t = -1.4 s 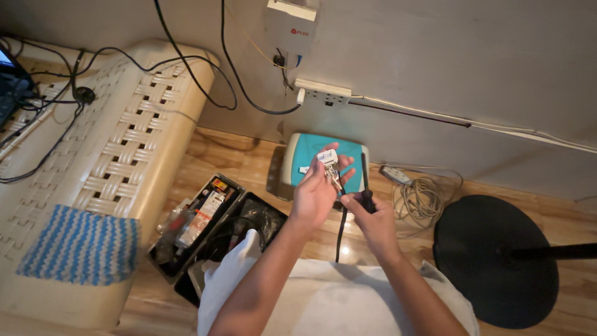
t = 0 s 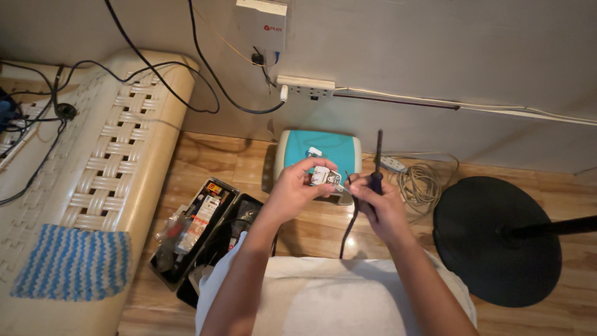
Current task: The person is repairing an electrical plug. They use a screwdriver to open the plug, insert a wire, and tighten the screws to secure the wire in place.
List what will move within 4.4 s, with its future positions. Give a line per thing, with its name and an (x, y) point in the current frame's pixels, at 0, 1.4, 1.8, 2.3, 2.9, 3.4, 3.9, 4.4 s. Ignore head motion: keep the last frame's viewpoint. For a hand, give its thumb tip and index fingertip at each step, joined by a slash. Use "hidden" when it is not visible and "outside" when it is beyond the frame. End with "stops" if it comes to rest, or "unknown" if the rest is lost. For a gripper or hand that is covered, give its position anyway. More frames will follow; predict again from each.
opened white electrical plug: (326, 177) (320, 180) (309, 182) (306, 173) (312, 182) (313, 206) stops
black screwdriver: (377, 168) (359, 168) (354, 163) (342, 164) stops
thick black power cord: (348, 229) (344, 228) (328, 228) (325, 215) (347, 235) (352, 246) (344, 247) hidden
left hand: (333, 189)/(335, 170) (332, 182)/(332, 174) (322, 180)/(320, 179) (319, 171)/(317, 171) (317, 186)/(320, 175) (320, 215)/(322, 196) (324, 213)/(321, 197) (323, 208)/(319, 193)
right hand: (355, 187)/(354, 183) (344, 185)/(346, 181) (350, 166)/(357, 176) (340, 176)/(350, 168) (336, 187)/(334, 180) (334, 203)/(334, 195) (330, 201)/(334, 198) (327, 202)/(333, 197)

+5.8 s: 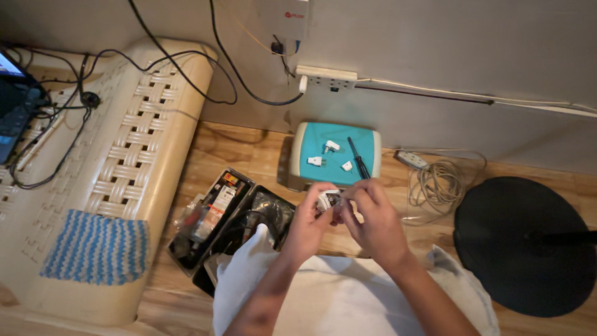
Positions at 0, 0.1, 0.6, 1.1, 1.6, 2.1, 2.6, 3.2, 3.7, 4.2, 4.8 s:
opened white electrical plug: (329, 200) (329, 200) (331, 195) (331, 192) (329, 193) (330, 190) (332, 187) (334, 186) (336, 185) (338, 176) (344, 172)
thick black power cord: hidden hidden hidden hidden hidden (360, 247) (370, 255) (369, 249) (368, 246) (364, 232) (374, 226)
left hand: (337, 206)/(337, 192) (338, 206)/(337, 193) (331, 201)/(336, 188) (329, 197)/(331, 184) (328, 196)/(331, 183) (333, 193)/(333, 175) (331, 191)/(328, 192) (329, 195)/(332, 192) (332, 184)/(329, 172) (337, 191)/(334, 168) (340, 186)/(346, 161)
right hand: (343, 206)/(347, 197) (342, 206)/(347, 196) (347, 201)/(348, 193) (351, 195)/(350, 189) (348, 196)/(349, 192) (348, 192)/(351, 190) (348, 193)/(349, 189) (351, 191)/(354, 189) (353, 188)/(356, 186) (365, 178)/(363, 175) (372, 177)/(377, 166)

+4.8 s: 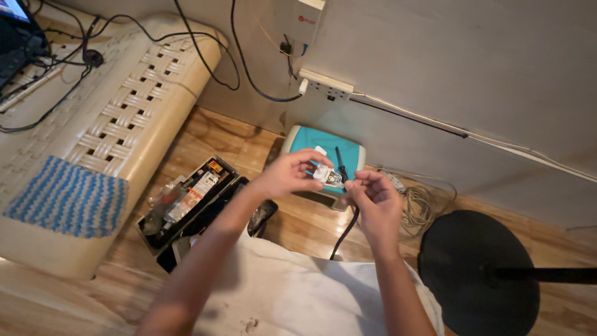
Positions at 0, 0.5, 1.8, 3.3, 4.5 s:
thick black power cord: (346, 231) (333, 229) (337, 236) (334, 238) (333, 244)
left hand: (321, 188)/(330, 166) (307, 164)/(327, 152) (315, 173)/(338, 162) (311, 181)/(329, 167) (312, 184)/(327, 169)
right hand: (351, 184)/(357, 176) (344, 188)/(348, 182) (347, 208)/(344, 202) (342, 210)/(342, 203) (341, 222)/(347, 223)

